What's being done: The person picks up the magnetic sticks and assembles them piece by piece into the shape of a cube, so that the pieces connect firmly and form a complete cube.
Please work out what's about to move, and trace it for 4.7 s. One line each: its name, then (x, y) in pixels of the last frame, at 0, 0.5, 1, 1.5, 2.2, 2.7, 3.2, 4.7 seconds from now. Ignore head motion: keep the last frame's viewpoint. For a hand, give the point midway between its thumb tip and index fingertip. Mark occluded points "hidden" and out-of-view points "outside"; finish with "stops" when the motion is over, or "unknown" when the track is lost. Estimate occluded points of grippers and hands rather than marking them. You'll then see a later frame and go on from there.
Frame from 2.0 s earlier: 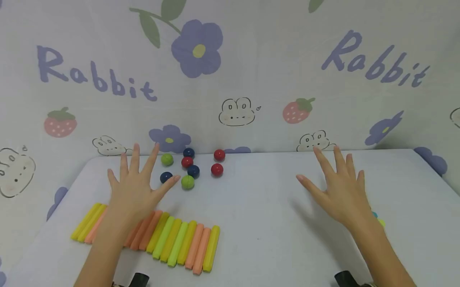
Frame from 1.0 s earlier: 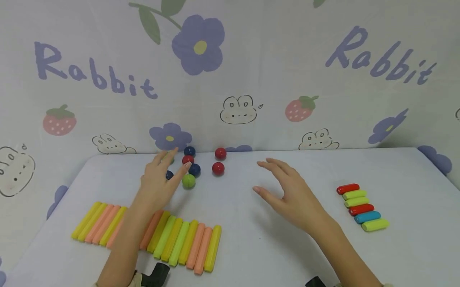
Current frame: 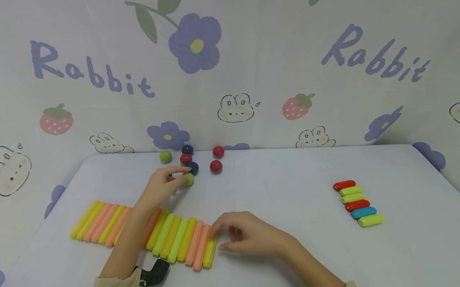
yellow magnetic stick: (210, 247) (216, 249) (227, 234) (233, 211) (236, 212) (240, 211) (244, 205) (258, 177)
green magnetic ball: (188, 179) (192, 186) (193, 186) (202, 186) (221, 189) (225, 188) (232, 180) (284, 172)
red magnetic ball: (216, 167) (216, 167) (216, 167) (216, 167) (216, 167) (216, 167) (216, 167) (234, 183)
left hand: (197, 171) (203, 180) (204, 181) (211, 180) (228, 182) (224, 161) (222, 162) (241, 178)
right hand: (219, 233) (222, 240) (228, 229) (235, 207) (236, 204) (238, 203) (242, 197) (266, 168)

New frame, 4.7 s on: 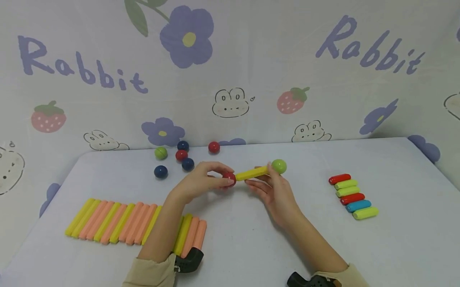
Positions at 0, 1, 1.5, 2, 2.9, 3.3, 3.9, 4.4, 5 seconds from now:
green magnetic ball: (279, 167) (276, 164) (274, 170) (274, 169) (273, 170) (274, 172) (273, 175) (273, 179) (271, 192)
red magnetic ball: (229, 179) (230, 169) (229, 168) (229, 167) (228, 167) (228, 166) (228, 165) (235, 158) (240, 160)
peach magnetic stick: (200, 237) (200, 237) (200, 237) (200, 237) (199, 244) (214, 254) (222, 230) (223, 191) (229, 177)
left hand: (237, 174) (235, 166) (233, 165) (216, 172) (212, 218) (229, 237) (236, 219) (234, 176) (237, 163)
right hand: (262, 164) (280, 162) (278, 164) (276, 166) (276, 166) (274, 168) (272, 168) (273, 172) (271, 173)

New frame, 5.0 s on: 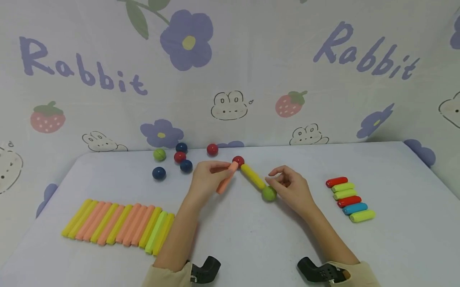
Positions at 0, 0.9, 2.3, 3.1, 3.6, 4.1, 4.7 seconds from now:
yellow magnetic stick: (253, 177) (257, 182) (261, 204) (274, 208) (278, 204) stops
green magnetic ball: (269, 194) (260, 204) (262, 234) (283, 238) (287, 234) stops
red magnetic ball: (238, 162) (253, 163) (262, 176) (265, 179) (271, 177) (273, 176) (274, 175)
peach magnetic stick: (227, 179) (247, 189) (241, 178) (244, 181) (246, 177) stops
dark blue magnetic ball: (186, 166) (186, 166) (186, 166) (186, 166) (186, 166) (186, 166) (194, 172)
left hand: (235, 165) (254, 174) (249, 174) (251, 177) (246, 171) (203, 159) (207, 168)
right hand: (269, 175) (259, 175) (259, 174) (259, 178) (262, 173) (265, 171) (266, 171)

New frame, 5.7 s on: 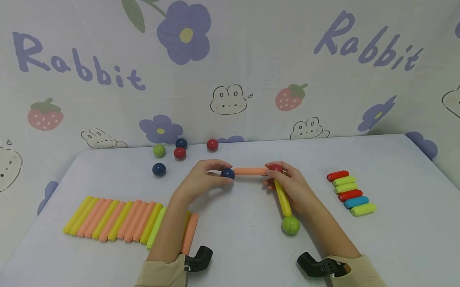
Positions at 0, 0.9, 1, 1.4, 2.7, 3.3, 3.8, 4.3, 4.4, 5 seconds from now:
yellow magnetic stick: (283, 197) (283, 193) (280, 194) (276, 197) (268, 205) (268, 205) (268, 206) (269, 209) (269, 208) (267, 213)
green magnetic ball: (290, 226) (287, 221) (282, 222) (275, 224) (259, 229) (260, 229) (259, 230) (259, 233) (259, 233) (248, 234)
red magnetic ball: (276, 171) (281, 167) (279, 168) (279, 173) (276, 181) (277, 182) (277, 182) (278, 184) (278, 184) (283, 201)
peach magnetic stick: (252, 171) (255, 169) (255, 170) (254, 172) (253, 175) (254, 175) (254, 176) (256, 177) stops
dark blue magnetic ball: (227, 175) (232, 172) (231, 171) (230, 169) (231, 168) (231, 169) (231, 170) (234, 170) (234, 169) (242, 168)
peach magnetic stick: hidden (195, 231) hidden hidden (188, 240) (203, 233) (211, 229) (223, 197) (223, 191) (230, 176)
left hand: (235, 170) (238, 168) (237, 167) (236, 167) (205, 206) (219, 222) (225, 218) (233, 190) (233, 184) (239, 171)
right hand: (267, 166) (271, 160) (270, 161) (269, 165) (264, 174) stops

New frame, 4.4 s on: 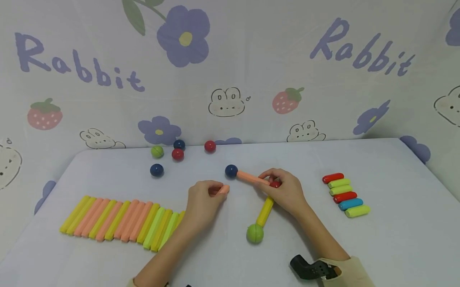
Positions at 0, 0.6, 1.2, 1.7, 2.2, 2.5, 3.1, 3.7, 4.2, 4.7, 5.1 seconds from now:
yellow magnetic stick: (266, 210) (264, 214) (261, 233) (260, 234) (259, 232) (259, 231) (258, 229) (258, 228) (257, 227) stops
green magnetic ball: (255, 234) (245, 234) (235, 246) (233, 245) (232, 241) (231, 240) (230, 238) (230, 236) (229, 233) (228, 226) (228, 226)
red magnetic ball: (275, 186) (280, 202) (285, 221) stops
peach magnetic stick: (253, 179) (255, 180) (270, 200) (271, 202) (273, 201) (273, 199) stops
dark blue magnetic ball: (231, 171) (239, 169) (256, 178) (259, 179) (260, 177) (261, 176) (261, 174) (263, 173) (265, 172) (268, 174) (269, 174)
peach magnetic stick: (221, 192) (227, 177) (239, 184) (239, 184) (237, 183) (238, 181) (238, 178) (238, 176) (242, 175) (246, 177) (246, 176)
dark blue magnetic ball: (157, 170) (157, 170) (157, 170) (157, 170) (156, 170) (156, 170) (172, 170) (212, 178) (218, 176) (223, 177) (223, 177)
left hand: (230, 185) (236, 172) (249, 177) (241, 171) (190, 156) (170, 160) (184, 164) (218, 171) (223, 171) stops
right hand: (261, 179) (262, 177) (259, 175) (260, 174) (261, 172) (261, 172) (262, 170) (263, 169) (265, 169) (268, 170) (269, 170)

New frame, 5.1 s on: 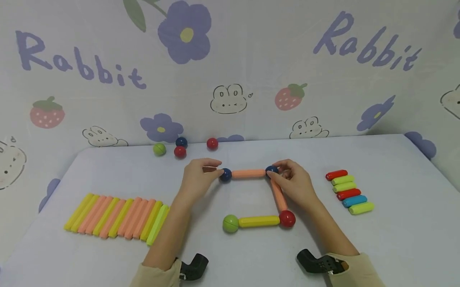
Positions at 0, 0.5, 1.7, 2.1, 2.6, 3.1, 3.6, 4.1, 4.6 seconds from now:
yellow magnetic stick: (181, 224) (181, 224) (196, 232) (201, 224) (214, 195) (226, 197) stops
left hand: (226, 165) (209, 169) (212, 221) (214, 213) (218, 176) (230, 181) (229, 181) (229, 180) (198, 191)

